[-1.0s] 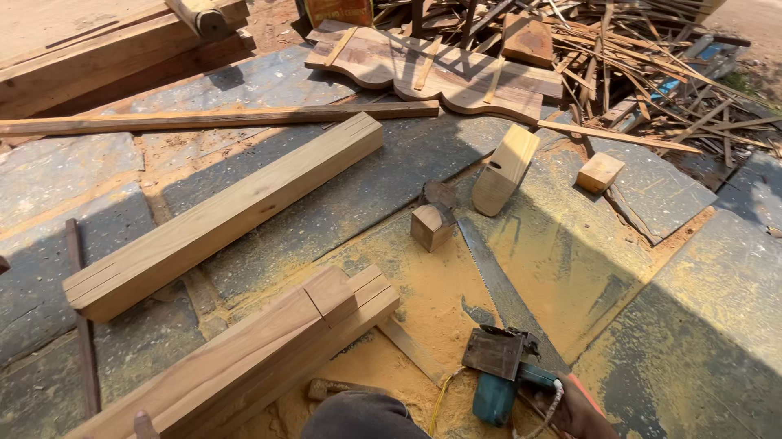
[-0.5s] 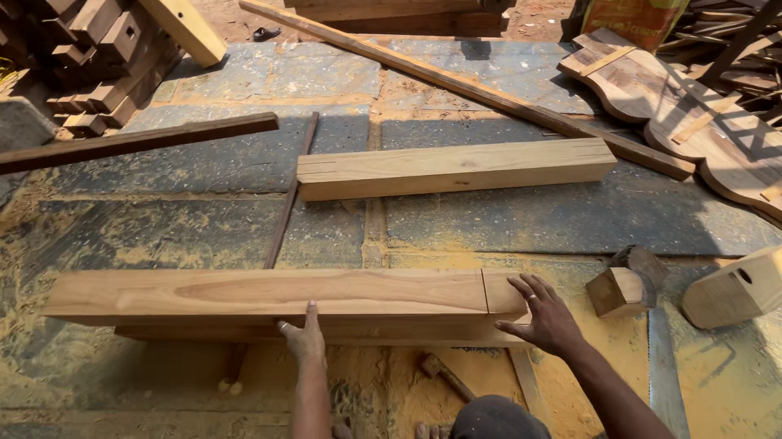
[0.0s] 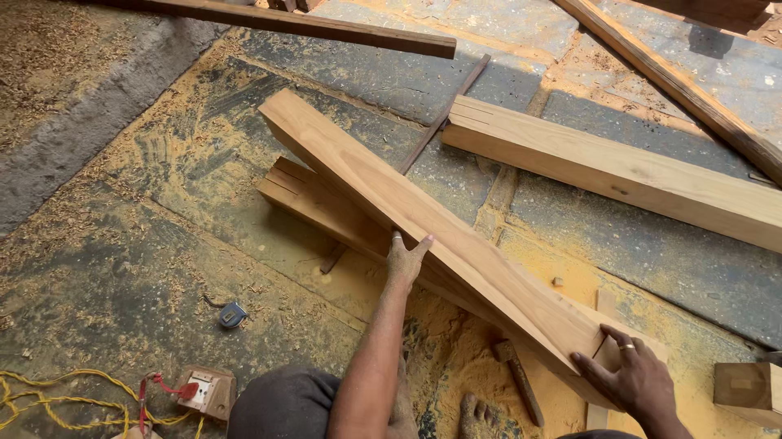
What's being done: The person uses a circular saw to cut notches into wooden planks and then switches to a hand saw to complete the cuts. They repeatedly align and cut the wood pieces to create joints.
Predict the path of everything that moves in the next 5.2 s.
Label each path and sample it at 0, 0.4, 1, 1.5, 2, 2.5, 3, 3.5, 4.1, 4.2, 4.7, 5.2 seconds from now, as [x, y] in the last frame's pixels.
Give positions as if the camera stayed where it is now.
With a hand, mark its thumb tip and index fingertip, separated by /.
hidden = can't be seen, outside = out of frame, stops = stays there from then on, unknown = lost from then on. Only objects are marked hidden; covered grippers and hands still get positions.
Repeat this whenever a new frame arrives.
long wooden beam with reddish grain and crosscut: [430, 234] [427, 232] [430, 228] [439, 220] [460, 219] [495, 207] [454, 239] [416, 225] [469, 235] [473, 228] [443, 243] [459, 251]
left hand: [433, 238]/[396, 232] [432, 243]/[401, 232] [439, 244]/[400, 225] [450, 249]/[409, 222] [474, 245]/[431, 211] [511, 244]/[474, 192] [449, 273]/[454, 212] [406, 246]/[431, 197] [489, 286]/[518, 227] [488, 286]/[518, 230] [462, 282]/[482, 226] [487, 305]/[494, 259]
right hand: [578, 360]/[607, 332] [561, 402]/[560, 368] [449, 376]/[465, 360] [439, 379]/[450, 357] [456, 360]/[462, 357] [399, 303]/[409, 296] [475, 299]/[488, 290] outside [741, 396]/[735, 402] [742, 390]/[727, 392] [750, 430]/[752, 423] outside

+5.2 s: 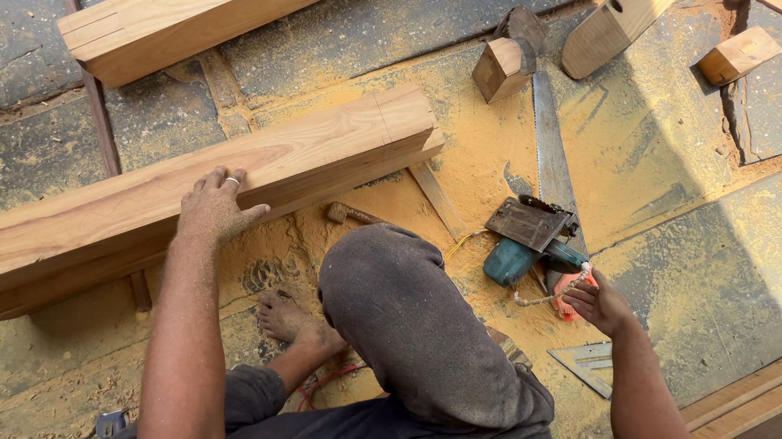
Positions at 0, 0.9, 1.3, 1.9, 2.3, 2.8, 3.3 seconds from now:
long wooden beam with reddish grain and crosscut: [202, 198] [157, 215] stops
teal circular saw: [528, 240] [526, 220] [482, 183] [429, 164] [425, 161] [407, 155] [402, 153]
left hand: [269, 214]/[238, 171] [323, 168]/[298, 130] [332, 176]/[296, 121] [338, 174]/[291, 114] [339, 173]/[293, 115] [335, 175]/[288, 115] [331, 174]/[287, 113]
right hand: [595, 264]/[571, 280] [552, 199]/[553, 203] [515, 172]/[516, 161] [456, 162]/[455, 151] [456, 152]/[452, 138] [443, 144]/[438, 130] [440, 139]/[436, 126]

